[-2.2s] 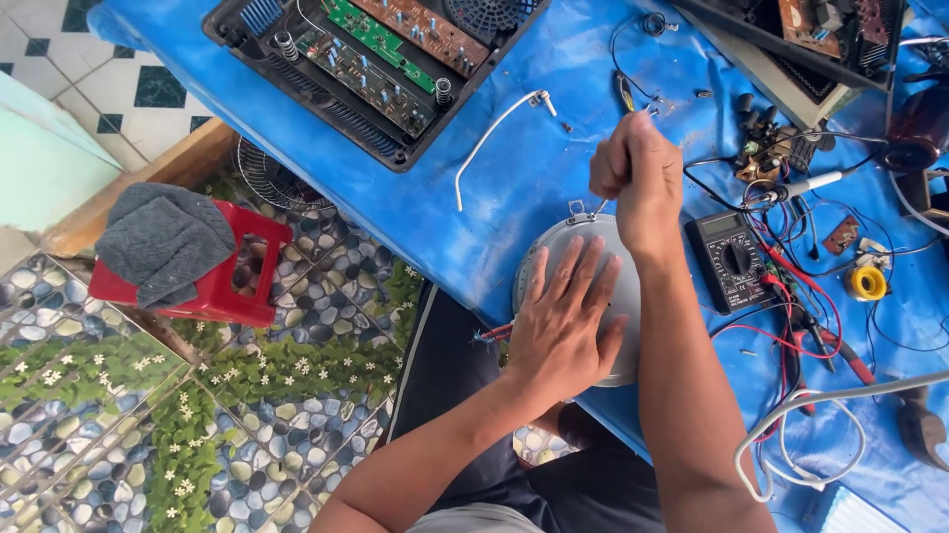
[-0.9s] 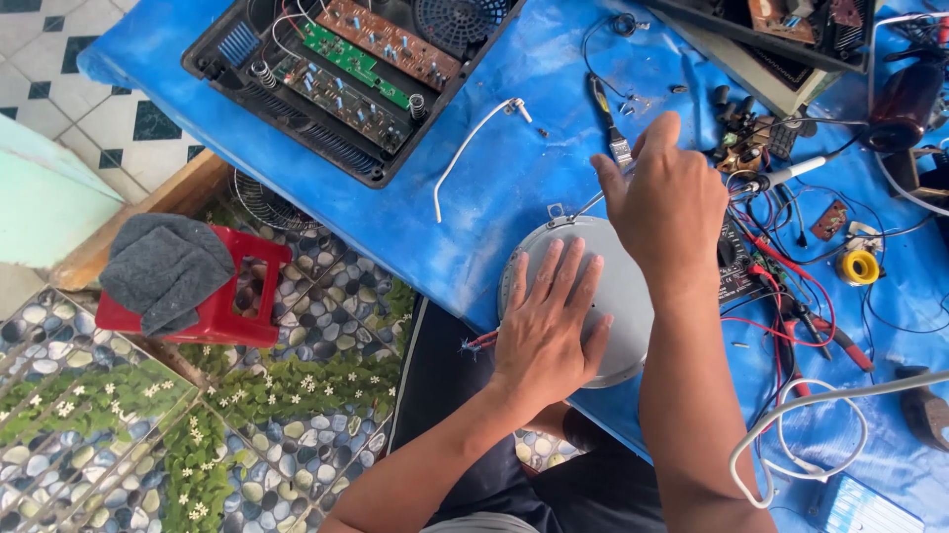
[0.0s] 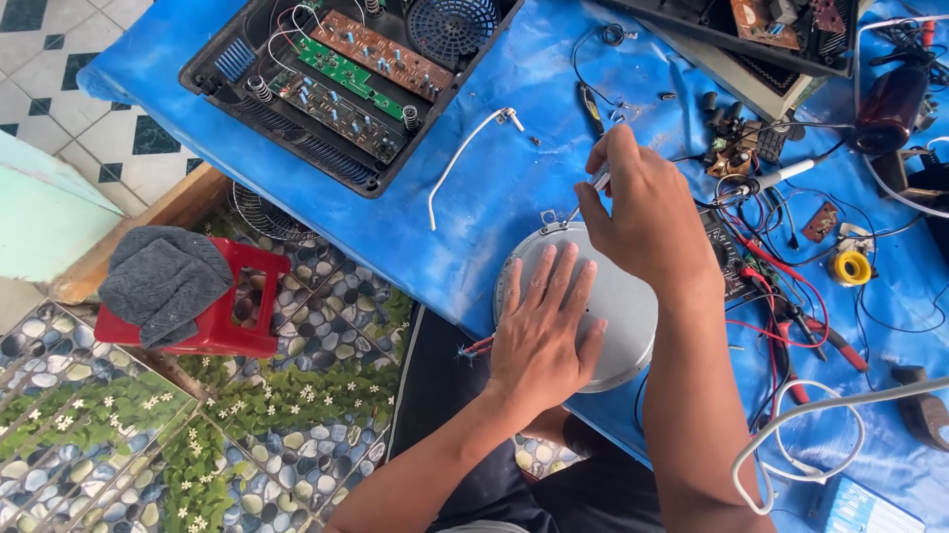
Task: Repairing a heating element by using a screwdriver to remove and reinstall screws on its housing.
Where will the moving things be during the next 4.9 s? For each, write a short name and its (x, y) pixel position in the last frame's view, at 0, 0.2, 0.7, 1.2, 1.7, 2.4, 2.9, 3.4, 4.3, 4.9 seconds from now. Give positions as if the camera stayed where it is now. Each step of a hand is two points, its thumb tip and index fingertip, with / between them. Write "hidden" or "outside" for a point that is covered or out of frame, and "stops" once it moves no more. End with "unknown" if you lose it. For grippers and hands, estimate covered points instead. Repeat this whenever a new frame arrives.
clear-handled screwdriver: (598, 184) (602, 178) (604, 184) (575, 215) (569, 216) (590, 190) (606, 185) (595, 183) (598, 178) (553, 195)
right hand: (580, 189)/(595, 170) (582, 169)/(609, 169) (589, 183)/(606, 166) (569, 133)/(572, 195) (594, 135)/(608, 187) (579, 143)/(604, 152) (589, 179)/(610, 168) (569, 200)/(584, 180) (592, 167)/(597, 161) (545, 209)/(543, 192)

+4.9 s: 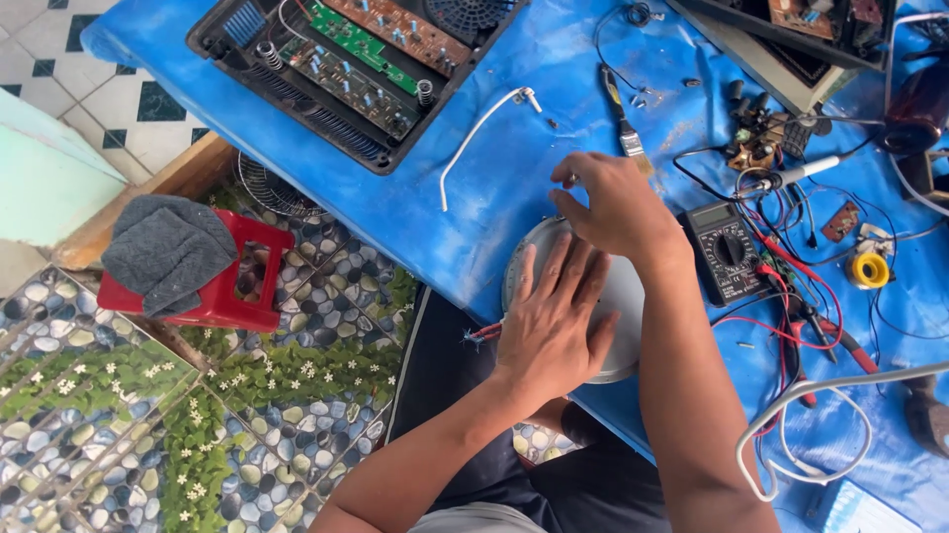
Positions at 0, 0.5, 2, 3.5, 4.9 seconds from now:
round grey heating plate: (586, 299) (582, 304) (602, 324) (614, 321) (611, 314)
clear-handled screwdriver: (569, 181) (565, 187) (566, 203) (613, 225) (600, 232)
left hand: (619, 314)/(611, 258) (622, 325)/(614, 265) (641, 349)/(631, 288) (662, 366)/(662, 310) (652, 368)/(658, 325)
right hand: (560, 195)/(560, 177) (542, 217)/(564, 207) (555, 238)/(556, 226) (691, 143)/(660, 197) (666, 155)/(645, 216)

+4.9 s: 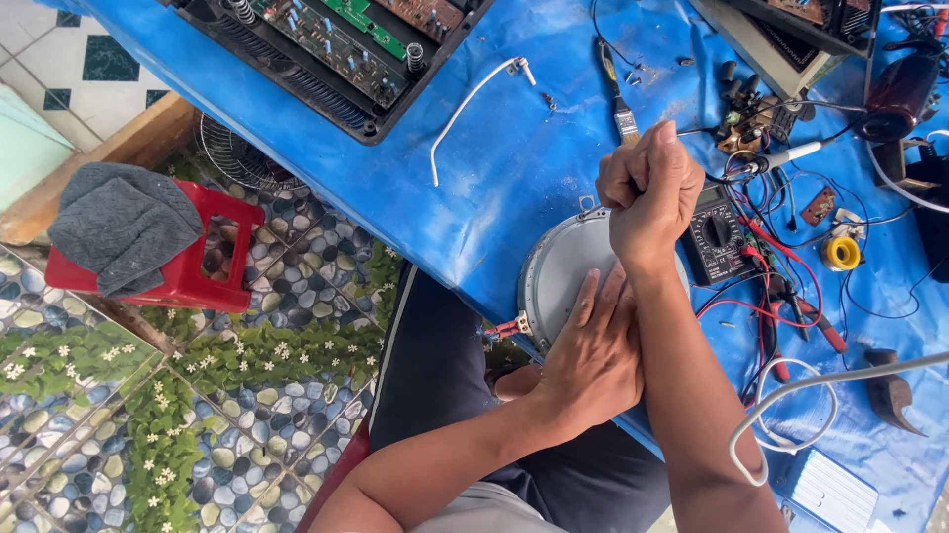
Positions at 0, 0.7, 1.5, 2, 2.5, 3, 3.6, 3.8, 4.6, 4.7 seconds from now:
clear-handled screwdriver: (602, 209) (601, 205) (640, 186) (634, 186) (634, 184) (630, 178) (634, 185) stops
left hand: (645, 347)/(652, 304) (649, 344)/(654, 290) (659, 347)/(657, 283) stops
right hand: (676, 130)/(648, 193) (684, 120)/(659, 177) (628, 165)/(668, 163) (621, 188)/(633, 180) (614, 186)/(636, 167) (597, 172)/(626, 167) (622, 178)/(644, 162) (614, 185)/(655, 162) (626, 186)/(637, 174) (609, 178)/(657, 156)

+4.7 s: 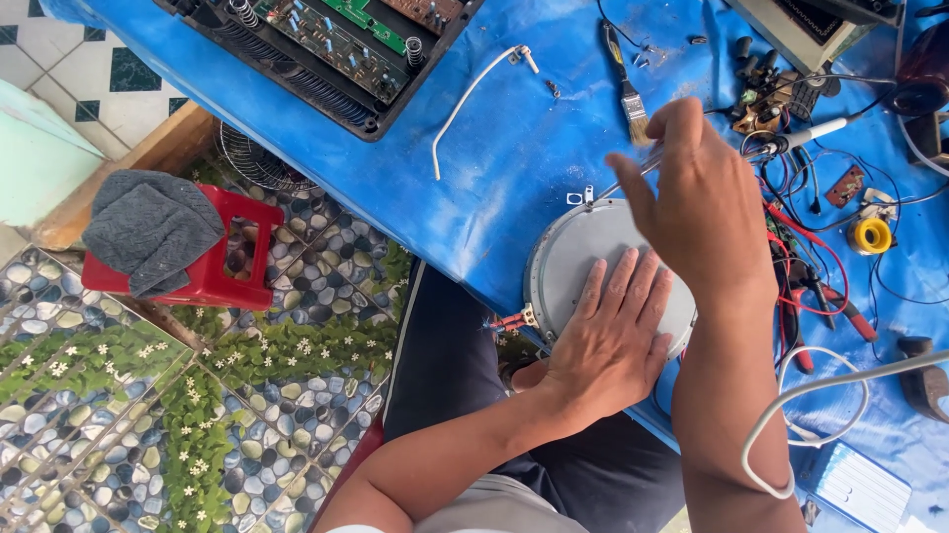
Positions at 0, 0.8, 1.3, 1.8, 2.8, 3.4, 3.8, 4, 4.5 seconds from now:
clear-handled screwdriver: (642, 169) (646, 162) (636, 167) (686, 141) (604, 189) (611, 182) (621, 88) (619, 61) (604, 73)
small metal mounting bracket: (578, 197) (578, 197) (578, 197) (578, 197) (578, 197) (562, 206) (559, 100) (559, 85) (559, 79)
right hand: (611, 161)/(659, 137) (618, 162)/(653, 143) (618, 176)/(630, 155) (678, 131)/(660, 131) (577, 213)/(591, 196) (580, 205)/(588, 196) (586, 108)/(579, 106) (580, 79)/(579, 77) (561, 95)/(567, 51)

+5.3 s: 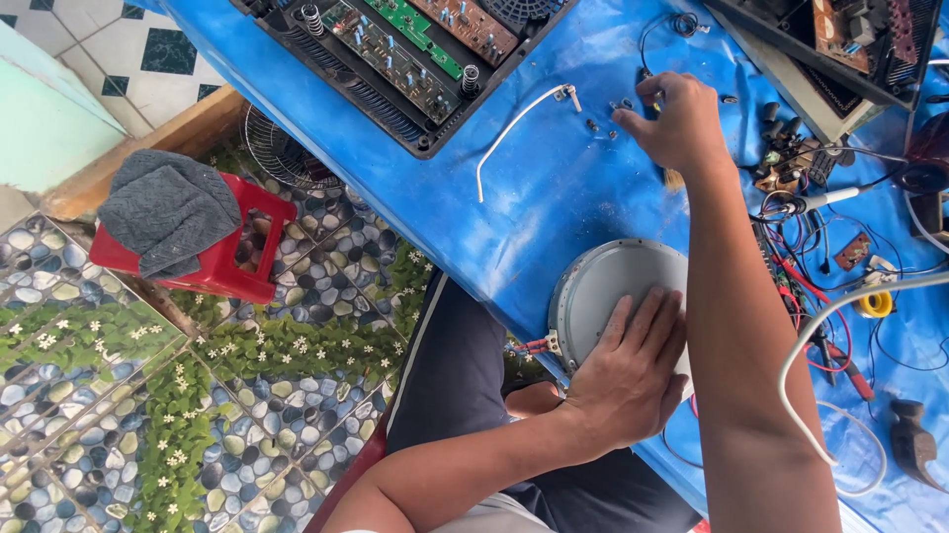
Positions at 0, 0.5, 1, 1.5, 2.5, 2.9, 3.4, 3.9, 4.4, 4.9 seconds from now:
clear-handled screwdriver: (658, 101) (691, 242) (729, 287) (738, 315) (715, 345) (745, 371) (739, 370) (702, 240) (666, 234) (665, 239)
bent white wire with metal terminal: (506, 129) (506, 129) (506, 129) (506, 129) (521, 143) (522, 128) stops
left hand: (688, 378)/(687, 313) (678, 368)/(678, 330) (603, 230)/(603, 215) (590, 326)/(562, 264) (583, 297)/(542, 250) (598, 302)/(552, 252) (596, 283)/(588, 247) (628, 296)/(595, 243) stops
right hand: (613, 112)/(638, 93) (638, 260)/(661, 244) (676, 273)/(713, 318) (696, 292)/(696, 299) (680, 321)/(696, 314) (692, 345)/(706, 351) (692, 353)/(715, 353) (814, 154)/(752, 214) (764, 148)/(722, 208) (763, 161)/(717, 217)

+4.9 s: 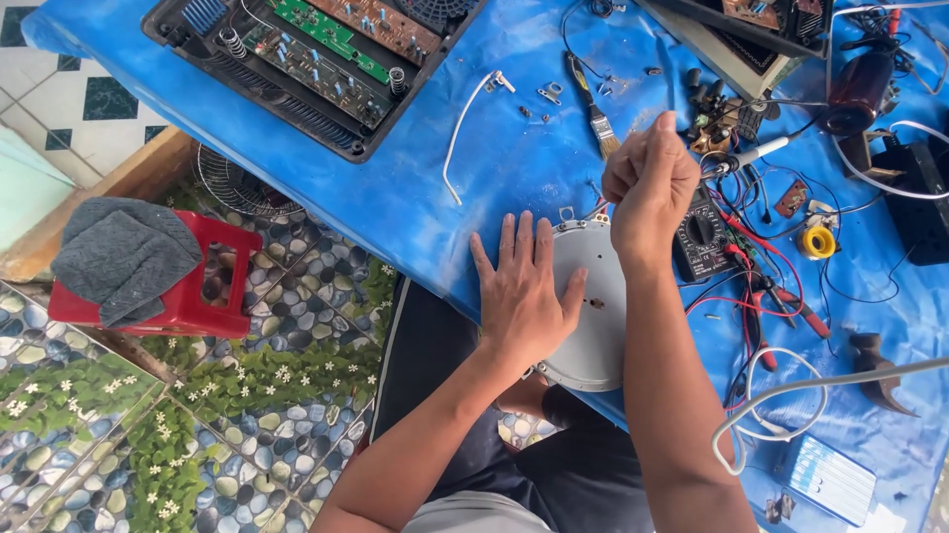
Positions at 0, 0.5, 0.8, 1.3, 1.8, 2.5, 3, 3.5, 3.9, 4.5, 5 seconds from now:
clear-handled screwdriver: (601, 209) (599, 210) (597, 207) (624, 195) (630, 194) (641, 179) (634, 178) (630, 182) (633, 178) (664, 153) (608, 203)
left hand: (584, 271)/(548, 223) (584, 270)/(548, 224) (583, 270)/(547, 223) (584, 271)/(544, 217) (585, 270)/(545, 218) (592, 258)/(570, 213) stops
right hand: (674, 120)/(645, 180) (671, 127)/(640, 187) (659, 119)/(651, 180) (622, 177)/(644, 172) (617, 194)/(618, 194) (622, 168)/(652, 159) (615, 185)/(633, 169) (616, 194)/(625, 172) (604, 192)/(636, 162) (650, 147)/(659, 135) (578, 225)/(585, 216)

